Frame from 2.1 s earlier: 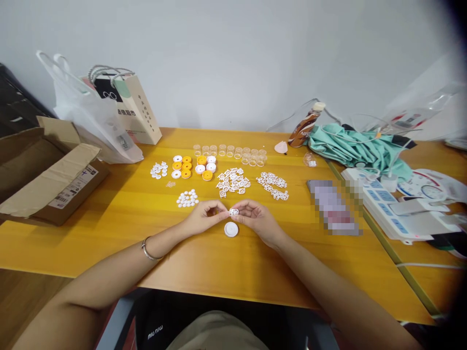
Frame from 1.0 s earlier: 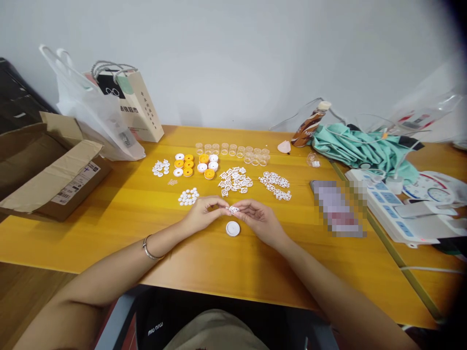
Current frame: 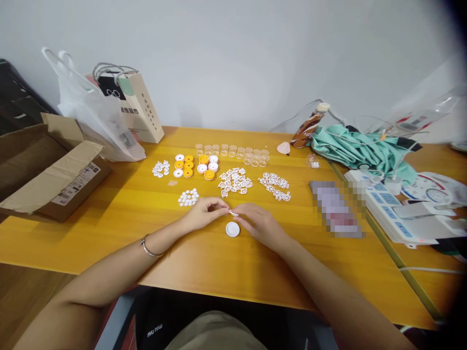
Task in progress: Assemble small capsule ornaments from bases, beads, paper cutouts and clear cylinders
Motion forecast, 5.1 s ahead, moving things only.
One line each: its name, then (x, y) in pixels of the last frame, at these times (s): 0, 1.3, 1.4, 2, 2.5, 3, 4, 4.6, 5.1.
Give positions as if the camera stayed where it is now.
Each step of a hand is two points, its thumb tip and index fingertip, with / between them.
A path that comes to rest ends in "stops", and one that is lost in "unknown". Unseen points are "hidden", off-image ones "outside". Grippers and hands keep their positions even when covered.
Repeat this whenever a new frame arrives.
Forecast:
small white patterned cutout: hidden (246, 198) (244, 199) (237, 207) (237, 208) (237, 209) (238, 208) (242, 206) (235, 219)
left hand: (229, 210)/(229, 212) (227, 207)/(228, 204) (227, 207)/(229, 205) (228, 210)/(229, 207) (228, 211)/(230, 209) (228, 212)/(230, 210) (229, 213)/(230, 210) (235, 237)/(235, 221) (234, 231)/(235, 218)
right hand: (236, 220)/(231, 212) (248, 201)/(246, 194) (246, 203)/(244, 195) (236, 210)/(233, 204) (235, 213)/(234, 206) (235, 214)/(235, 206) (235, 214)/(238, 205) (241, 212)/(238, 204) (235, 221)/(230, 219)

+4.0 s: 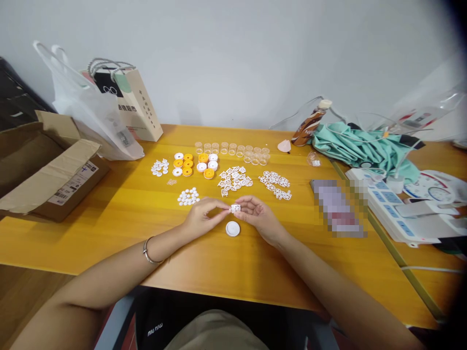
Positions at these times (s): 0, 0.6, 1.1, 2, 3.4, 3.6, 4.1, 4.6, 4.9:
white patterned cutout: (234, 208) (239, 210) (233, 220) (232, 219) (229, 201) (231, 204) (235, 209) stops
small white patterned cutout: (238, 207) (242, 206) (235, 219) (235, 218) (231, 198) (232, 201) (238, 206) stops
teal and white round base: (232, 228) (232, 225) (231, 221) (231, 220) (228, 206) (230, 209) (231, 215) stops
clear plastic cylinder: hidden hidden hidden hidden (265, 161) (252, 189) (242, 200) (238, 204) (236, 208)
left hand: (229, 213)/(230, 210) (235, 237)/(235, 220) (234, 230)/(235, 217) (234, 228)/(235, 216) (230, 213)/(232, 197) (233, 216)/(231, 199) (229, 211)/(235, 208) (227, 212)/(235, 208) (230, 221)/(230, 208)
right hand: (235, 213)/(238, 204) (241, 211)/(239, 204) (235, 221)/(230, 218) (233, 221)/(230, 220) (266, 163)/(273, 156) (256, 188)/(260, 179) (249, 203)/(247, 192) (244, 209)/(245, 190) (244, 212)/(240, 194)

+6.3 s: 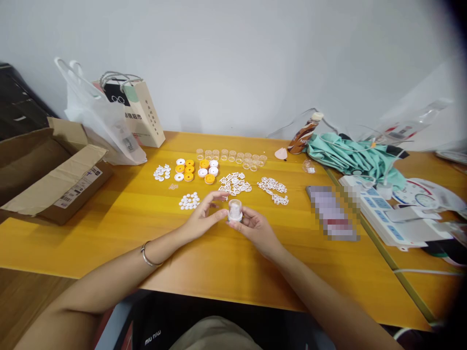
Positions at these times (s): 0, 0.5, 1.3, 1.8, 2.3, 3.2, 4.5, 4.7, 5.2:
small white patterned cutout: (235, 207) (229, 211) (228, 213) (230, 209) stops
left hand: (228, 214)/(229, 196) (229, 217)/(232, 205) (228, 218)/(237, 204) (226, 211)/(234, 202) (229, 212)/(229, 195) (228, 210)/(230, 205) (235, 224)/(237, 214) stops
right hand: (230, 224)/(229, 208) (230, 226)/(235, 210) (233, 226)/(234, 219) (233, 221)/(235, 218) (237, 217)/(232, 217) (237, 216)/(232, 215) (237, 222)/(242, 222) (238, 220)/(242, 221) (241, 217)/(237, 218)

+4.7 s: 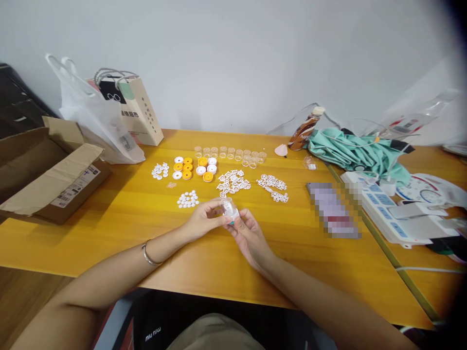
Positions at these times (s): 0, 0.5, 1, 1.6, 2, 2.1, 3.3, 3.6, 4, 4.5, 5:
white patterned cutout: (231, 212) (230, 211) (229, 210) (258, 192) hidden hidden hidden hidden hidden hidden hidden
small white patterned cutout: (229, 208) (229, 207) (228, 206) (261, 189) hidden hidden hidden hidden hidden hidden hidden
teal and white round base: (232, 220) (233, 220) (231, 221) (252, 200) (294, 165) (294, 167) (299, 162) stops
clear plastic cylinder: (229, 207) (229, 208) (228, 208) (260, 191) (302, 162) (300, 163) (304, 159) stops
small white round peg: hidden hidden hidden hidden hidden hidden hidden hidden hidden (227, 214) (235, 224)
left hand: (232, 219)/(235, 213) (231, 220)/(234, 214) (231, 220)/(235, 217) (222, 202)/(228, 198) (235, 245)/(245, 226) (234, 250)/(245, 226) (230, 249)/(244, 229) (179, 174)/(182, 175) (158, 176)/(160, 177) (224, 212)/(226, 212) (236, 227)/(237, 227)
right hand: (235, 218)/(240, 219) (239, 215)/(235, 216) (236, 218)/(238, 218) (256, 197)/(254, 192) (290, 167)/(297, 162) (292, 167)/(301, 159) (241, 234)/(234, 218) stops

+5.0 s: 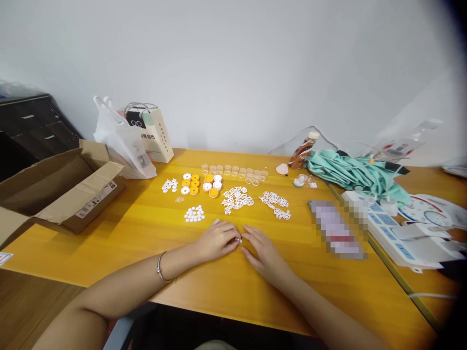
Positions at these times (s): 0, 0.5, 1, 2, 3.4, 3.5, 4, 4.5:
orange round base: (194, 191) (194, 191) (219, 205) (239, 240) (234, 238) stops
left hand: (241, 243)/(241, 243) (198, 191)/(193, 185) (219, 211)/(219, 201) (240, 248)/(243, 234) (184, 198)/(186, 198) (173, 197)/(175, 198) (176, 200)/(175, 204) (208, 221)/(209, 221)
right hand: (245, 248)/(239, 235) (245, 248)/(239, 236) (245, 248)/(239, 236) (244, 246)/(240, 234) (238, 243)/(235, 233) stops

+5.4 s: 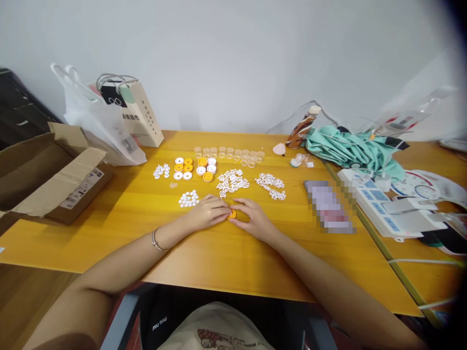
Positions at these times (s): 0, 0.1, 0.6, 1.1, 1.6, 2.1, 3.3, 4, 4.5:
left hand: (228, 215)/(232, 213) (228, 213)/(232, 210) (229, 217)/(233, 213) (227, 216)/(233, 214) (226, 214)/(232, 212) (226, 214)/(231, 212) (225, 217)/(231, 216) (226, 221)/(229, 219) (217, 209)/(222, 207)
right hand: (232, 219)/(229, 209) (232, 219)/(229, 207) (233, 218)/(231, 206) (233, 218)/(232, 210) (233, 217)/(231, 212) (233, 217)/(230, 214) (233, 219)/(230, 216) (233, 219)/(230, 218) (233, 219)/(232, 210)

